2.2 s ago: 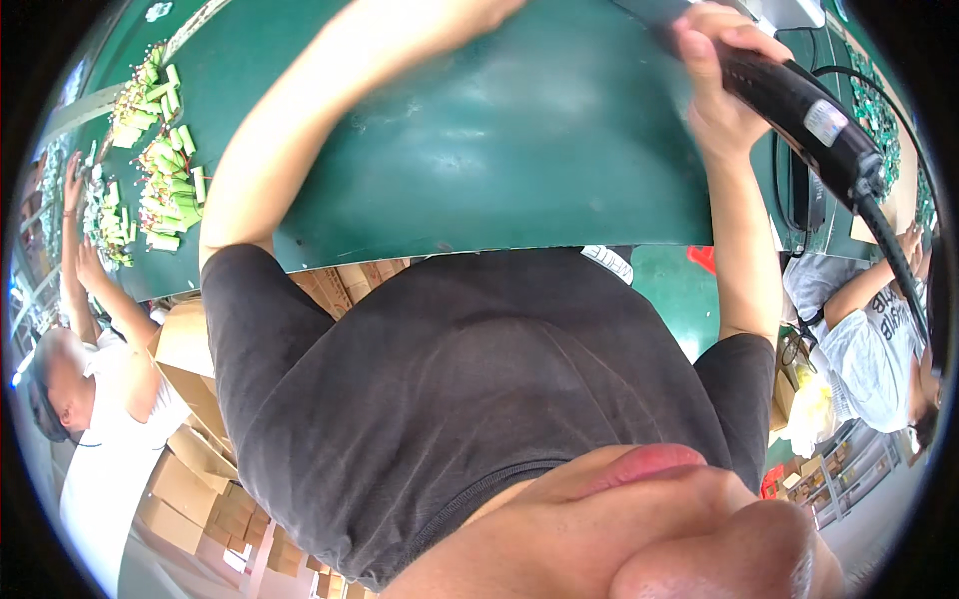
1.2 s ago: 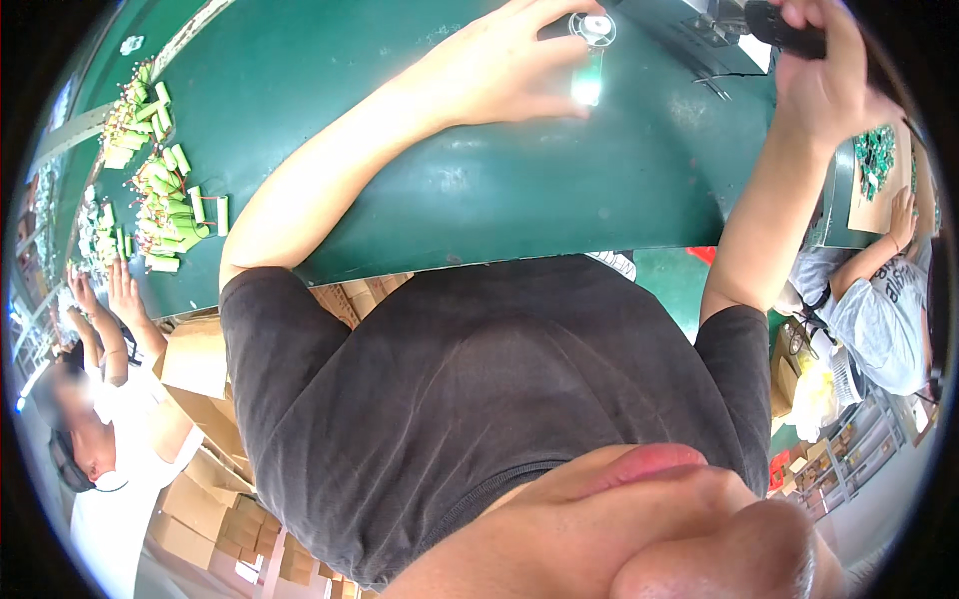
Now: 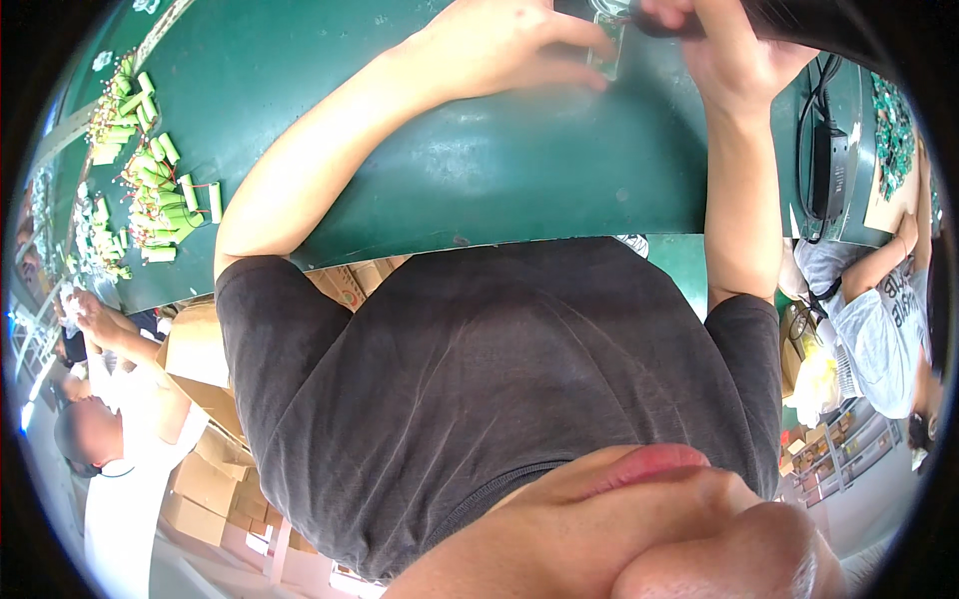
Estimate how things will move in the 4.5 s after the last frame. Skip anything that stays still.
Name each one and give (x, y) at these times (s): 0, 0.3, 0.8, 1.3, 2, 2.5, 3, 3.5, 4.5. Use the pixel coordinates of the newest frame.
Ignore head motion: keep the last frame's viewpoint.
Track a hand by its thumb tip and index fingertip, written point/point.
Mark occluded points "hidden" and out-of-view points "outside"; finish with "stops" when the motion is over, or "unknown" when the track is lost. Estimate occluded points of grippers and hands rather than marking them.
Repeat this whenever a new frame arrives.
black electric screwdriver: (779, 18) (761, 10) (843, 44) outside outside outside outside outside outside
clear plastic housing with green circuit board: (607, 30) (608, 33) (617, 3) hidden hidden hidden hidden hidden hidden
left hand: (595, 80)/(610, 53) (596, 82)/(602, 55) (586, 57)/(586, 32) unknown

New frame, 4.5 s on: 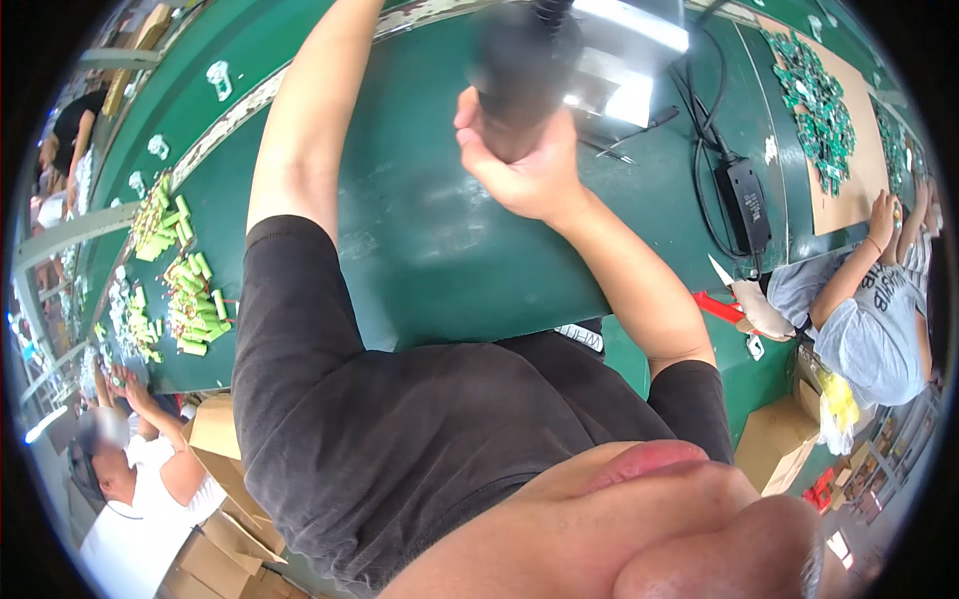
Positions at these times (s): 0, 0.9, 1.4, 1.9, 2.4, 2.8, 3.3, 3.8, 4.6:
black electric screwdriver: (521, 75) (733, 76) (633, 110) (560, 135) (571, 118) (599, 76) (557, 76) (763, 97) (580, 108)
clear plastic housing with green circuit board: hidden (516, 190) (503, 176) (504, 178) (506, 178) hidden hidden hidden hidden
clear plastic housing with green circuit board: hidden hidden hidden hidden hidden hidden hidden (457, 91) (503, 167)
left hand: outside (502, 196)/(526, 185) (501, 218)/(497, 189) (502, 219)/(496, 192) (502, 217)/(502, 192) (419, 77)/(400, 29) (385, 2)/outside (476, 93)/(450, 41) (502, 211)/(504, 183)
right hand: (467, 137)/(475, 74) (697, 29)/(691, 43) (591, 96)/(591, 71) (505, 130)/(548, 36) (492, 130)/(534, 55) (496, 117)/(534, 52) (473, 129)/(485, 62) (712, 41)/(719, 33) (510, 102)/(558, 26)

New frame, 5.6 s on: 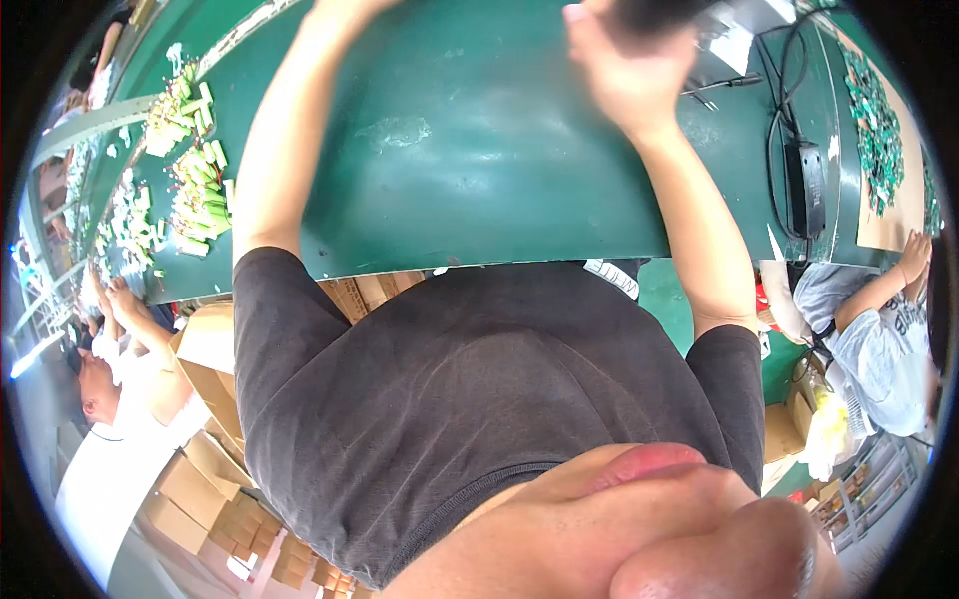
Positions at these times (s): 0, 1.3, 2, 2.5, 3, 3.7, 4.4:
black electric screwdriver: (659, 12) (784, 33) (698, 19) (671, 21) (705, 12) outside (840, 66)
left hand: outside (571, 111)/(579, 82) (573, 110)/(584, 89) (573, 112)/(584, 95) (572, 116)/(583, 96) outside outside

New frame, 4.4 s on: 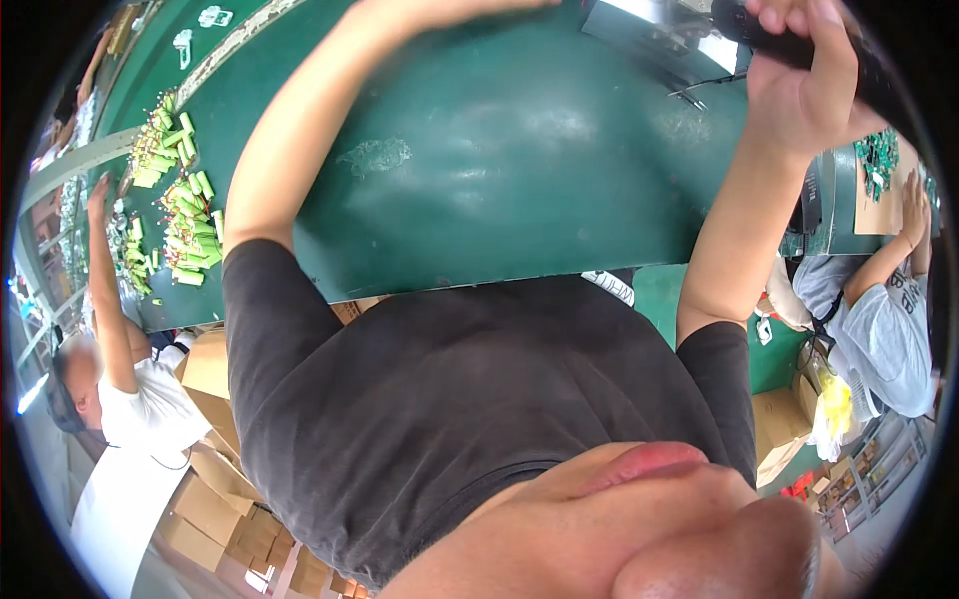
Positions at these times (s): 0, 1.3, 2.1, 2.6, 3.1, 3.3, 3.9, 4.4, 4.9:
black electric screwdriver: (839, 63) (642, 38) (695, 9) outside (717, 71) (714, 64) (699, 39) (657, 27) (633, 26)
clear plastic housing with green circuit board: hidden hidden hidden hidden (507, 25) (559, 122) (549, 95) stops
left hand: outside (546, 144)/(543, 106) (449, 1)/outside outside (468, 33)/(493, 15) (532, 118)/(562, 118) (537, 124)/(539, 89) (538, 124)/(542, 93) (538, 127)/(547, 105)

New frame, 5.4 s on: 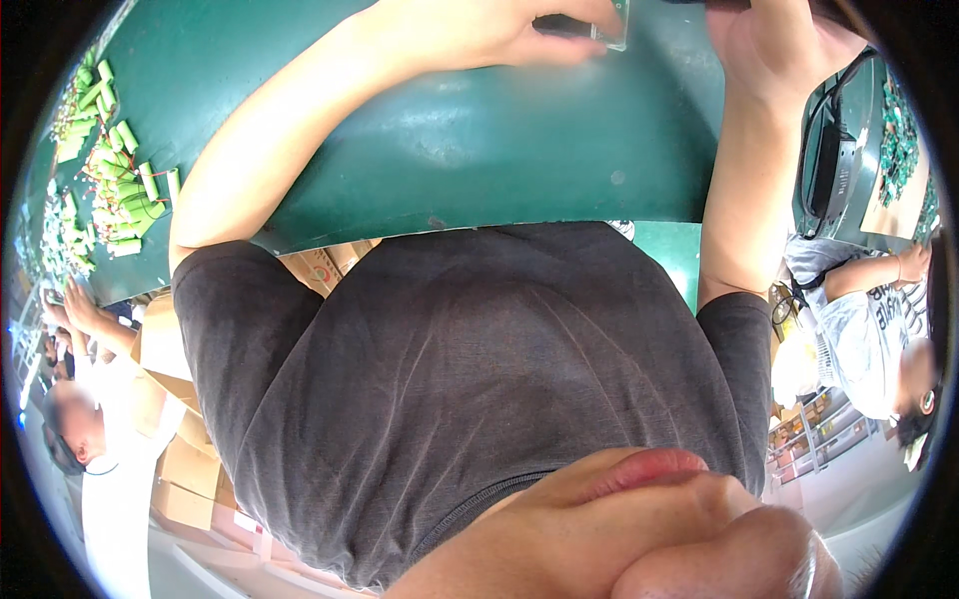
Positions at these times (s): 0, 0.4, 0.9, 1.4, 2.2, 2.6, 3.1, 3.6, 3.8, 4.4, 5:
black electric screwdriver: (817, 9) (822, 13) (813, 10) (811, 18) (804, 35) (838, 67) (842, 38) hidden hidden (819, 12) hidden
left hand: (584, 44)/(610, 24) (586, 49)/(615, 31) (588, 43)/(607, 18) (583, 36)/(597, 11) (596, 37)/(641, 9) (588, 37)/(617, 14) (590, 38)/(609, 17) stops

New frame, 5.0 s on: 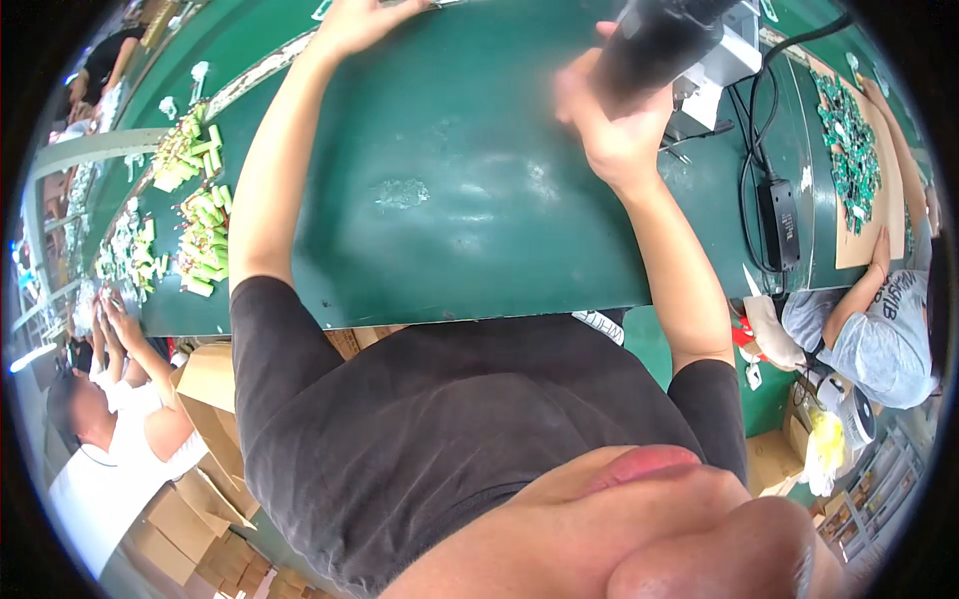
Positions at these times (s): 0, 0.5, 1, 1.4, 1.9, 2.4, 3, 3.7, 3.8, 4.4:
black electric screwdriver: (655, 48) (760, 112) (762, 74) (690, 109) (658, 102) (638, 97) (641, 100) (666, 72) (654, 66) (785, 101)
clear plastic housing with green circuit board: hidden hidden (556, 124) (560, 133) (563, 143) (561, 150) (561, 150) hidden hidden hidden
left hand: (428, 1)/outside outside (575, 123)/(559, 90) (539, 173)/(553, 136) (547, 177)/(556, 147) (545, 180)/(557, 160) (545, 184)/(555, 166) outside outside (503, 125)/(533, 111)
right hand: (563, 79)/(596, 27) (660, 83)/(719, 49) (716, 35)/outside (635, 81)/(694, 13) (612, 80)/(662, 8) (580, 68)/outside (571, 79)/(598, 11) (570, 91)/(601, 51) (569, 93)/(598, 39) (752, 48)/(809, 13)

